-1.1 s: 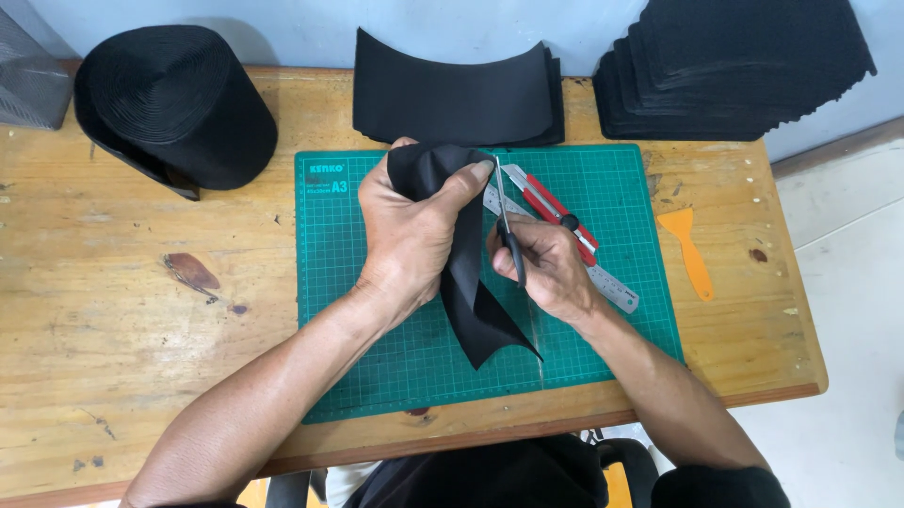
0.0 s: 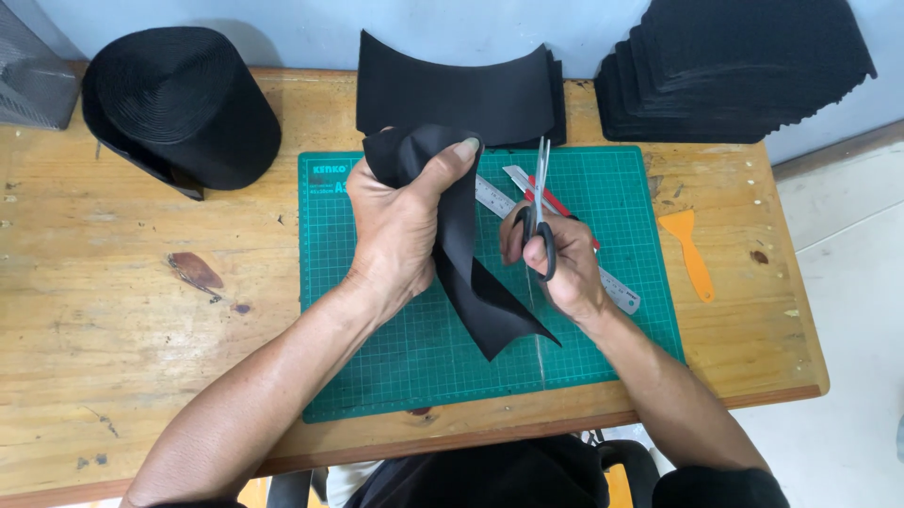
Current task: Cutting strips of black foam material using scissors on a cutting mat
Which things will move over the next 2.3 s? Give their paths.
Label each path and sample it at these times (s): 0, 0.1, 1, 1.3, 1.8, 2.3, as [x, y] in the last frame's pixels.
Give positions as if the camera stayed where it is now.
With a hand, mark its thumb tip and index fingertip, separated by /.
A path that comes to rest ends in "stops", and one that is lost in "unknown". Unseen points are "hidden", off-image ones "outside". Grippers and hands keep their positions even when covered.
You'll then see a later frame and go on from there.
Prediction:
black-handled scissors: [537, 213] [537, 209] [511, 225] stops
left hand: [472, 145]/[446, 157] [471, 142]/[446, 156] [488, 161]/[460, 170] [486, 161]/[458, 170] stops
right hand: [521, 244]/[507, 263] [519, 234]/[510, 260] [491, 252]/[500, 278] stops

